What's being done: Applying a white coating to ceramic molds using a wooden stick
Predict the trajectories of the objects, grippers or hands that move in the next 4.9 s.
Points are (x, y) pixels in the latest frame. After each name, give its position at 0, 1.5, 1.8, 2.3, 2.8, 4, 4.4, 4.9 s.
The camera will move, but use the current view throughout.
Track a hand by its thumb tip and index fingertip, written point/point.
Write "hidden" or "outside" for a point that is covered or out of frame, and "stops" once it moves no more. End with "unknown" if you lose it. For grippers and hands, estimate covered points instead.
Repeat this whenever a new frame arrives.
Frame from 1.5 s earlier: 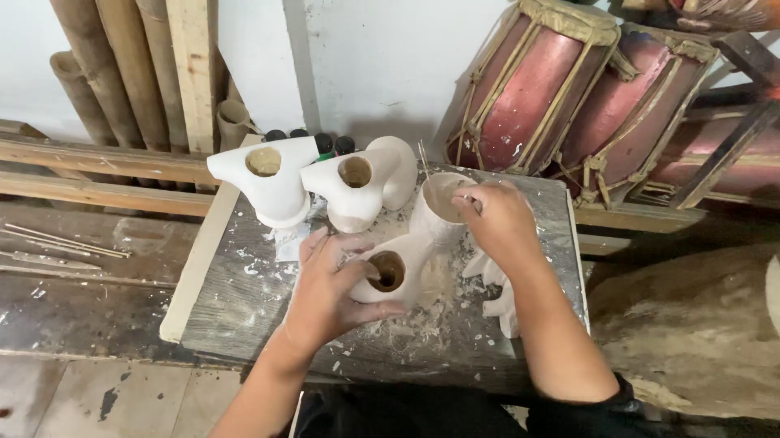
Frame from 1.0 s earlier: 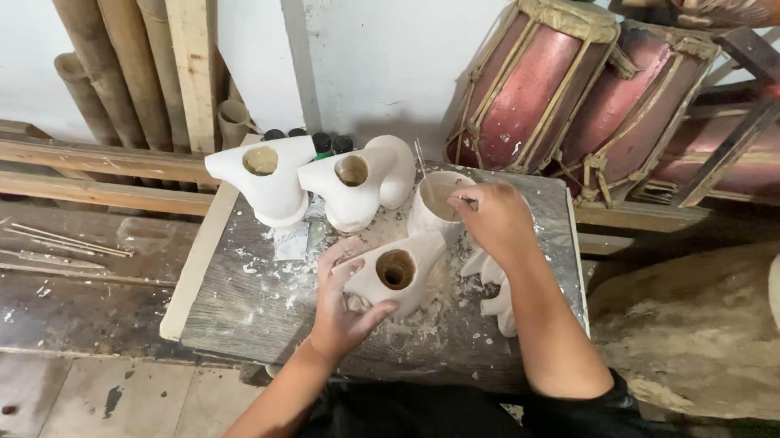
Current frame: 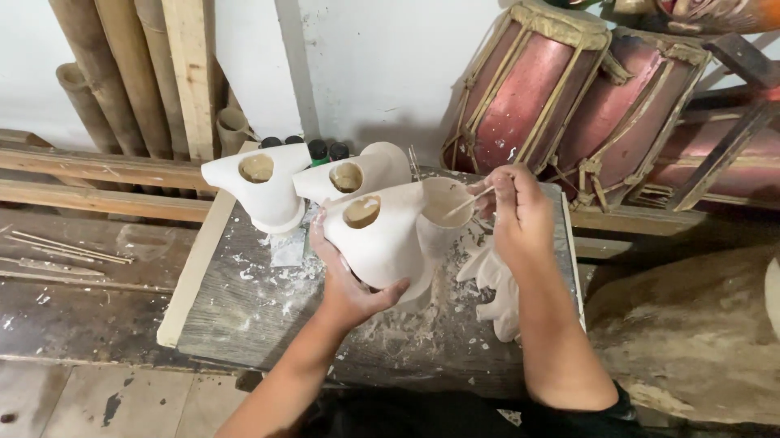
white torso-shaped mold: (379, 241) (394, 259) (388, 254) (381, 249) stops
thin wooden stick: (475, 197) (480, 224) (485, 218) (482, 236) (442, 276) (439, 285) (441, 286) (462, 267)
left hand: (404, 284)/(312, 209) (422, 301)/(338, 244) (421, 295)/(335, 237) (410, 288)/(322, 237) (408, 293)/(318, 238) (406, 287)/(323, 239) (407, 296)/(318, 238) (409, 296)/(320, 233)
right hand: (501, 174)/(486, 187) (496, 221)/(482, 234) (508, 213)/(500, 218) (502, 251)/(501, 245) (455, 288)/(444, 289) (450, 294)/(443, 296) (455, 302)/(446, 299) (472, 283)/(467, 282)

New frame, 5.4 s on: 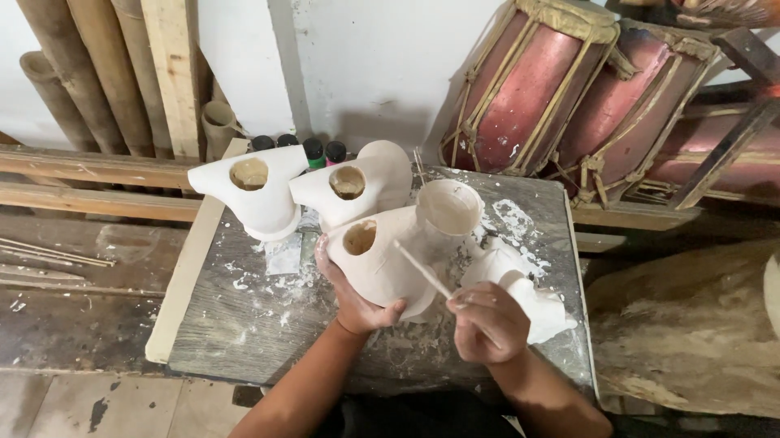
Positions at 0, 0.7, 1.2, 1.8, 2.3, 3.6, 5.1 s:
thin wooden stick: (447, 293) (448, 294) (436, 307) (451, 291) (453, 290) (475, 272) (479, 269)
right hand: (461, 306)/(456, 311) (459, 309)/(454, 310) (446, 320)/(434, 317) (462, 308)/(451, 307) (464, 305)/(459, 305) (487, 290)/(486, 287) (492, 275)/(503, 274)

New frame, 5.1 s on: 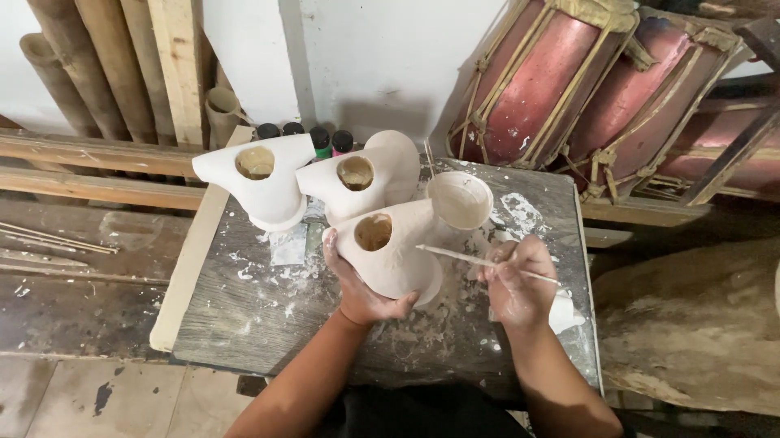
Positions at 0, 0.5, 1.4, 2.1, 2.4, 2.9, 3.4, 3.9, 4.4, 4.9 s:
thin wooden stick: (489, 264) (460, 302) (462, 290) (453, 306) (443, 317) (466, 293) (446, 312) (467, 294) (470, 294) (448, 314)
right hand: (501, 271)/(513, 270) (469, 310)/(459, 305) (473, 297)/(468, 300) (461, 312)/(453, 313) (449, 327)/(442, 319) (474, 300)/(467, 294) (452, 321)/(442, 314) (477, 304)/(474, 301) (478, 306)/(474, 302) (456, 328)/(451, 320)

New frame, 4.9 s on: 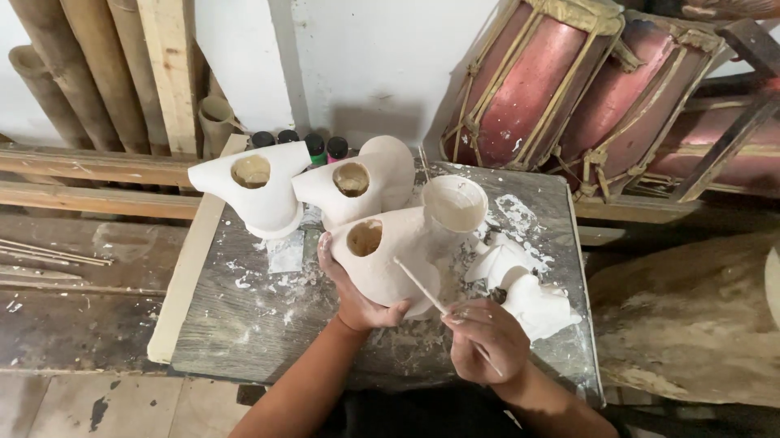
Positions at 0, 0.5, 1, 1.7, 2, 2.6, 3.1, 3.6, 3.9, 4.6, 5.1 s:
thin wooden stick: (447, 315) (474, 286) (461, 302) (460, 303) (454, 308) (469, 287) (454, 309) (440, 328) (450, 318) (463, 307) (468, 296)
right hand: (455, 328)/(450, 322) (481, 295)/(477, 287) (469, 309)/(464, 310) (468, 312)/(461, 307) (463, 315)/(454, 312) (479, 296)/(470, 288) (462, 319)/(453, 318) (448, 336)/(441, 335) (457, 327)/(450, 325) (470, 317)/(462, 317) (472, 309)/(469, 303)

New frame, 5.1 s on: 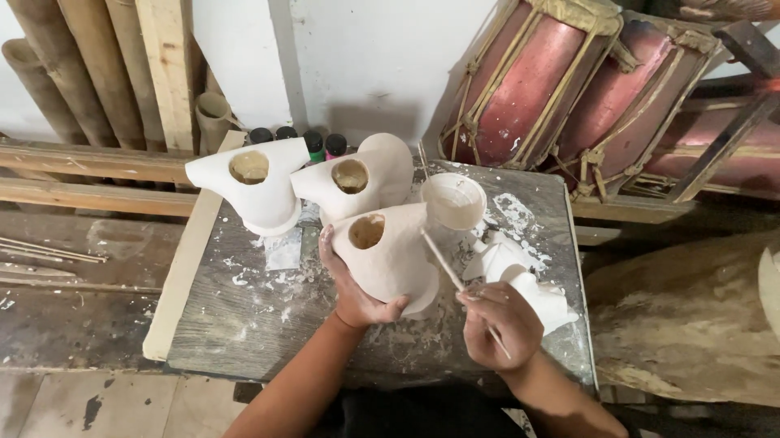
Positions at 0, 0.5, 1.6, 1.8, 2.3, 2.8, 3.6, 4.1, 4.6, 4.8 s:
thin wooden stick: (466, 293) (444, 318) (460, 295) (463, 303) (481, 277) (459, 301) (445, 317) (440, 321) (456, 296) (436, 322)
right hand: (470, 306)/(467, 300) (450, 328)/(443, 324) (467, 306)/(459, 302) (469, 312)/(463, 309) (487, 287)/(483, 276) (468, 311)/(461, 304) (453, 330)/(447, 321) (445, 328)/(440, 328) (463, 306)/(458, 301) (443, 328)/(437, 327)

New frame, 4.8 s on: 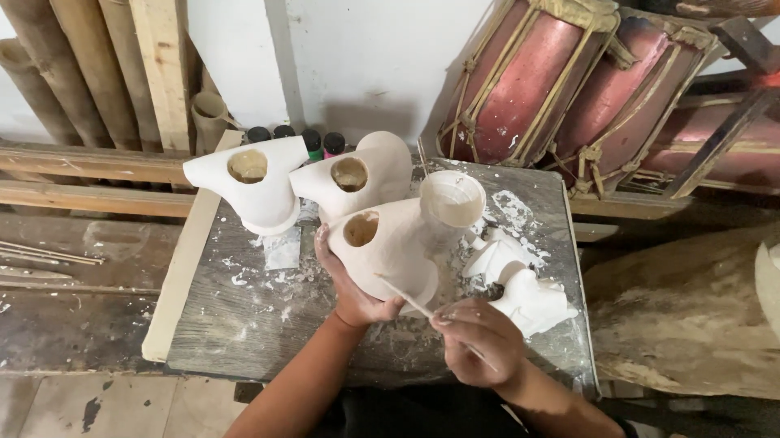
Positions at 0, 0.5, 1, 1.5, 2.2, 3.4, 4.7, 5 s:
white torso-shaped mold: (383, 252) (382, 254) (382, 254) (381, 254) (386, 252) (397, 252) (401, 239) (394, 244)
thin wooden stick: (436, 320) (470, 291) (469, 289) (444, 317) (463, 306) (508, 283) hidden hidden
left hand: (402, 296)/(320, 231) (398, 295)/(322, 226) (398, 297)/(321, 226) (398, 296)/(320, 227) (409, 293)/(325, 232) (417, 295)/(337, 232) (414, 285)/(343, 179) (404, 293)/(342, 182)
right hand: (443, 325)/(438, 325) (476, 300)/(472, 294) (480, 300)/(478, 302) (455, 326)/(450, 329) (477, 315)/(472, 321) (517, 289)/(531, 282) (457, 202)/(460, 202) (460, 209)/(456, 206)

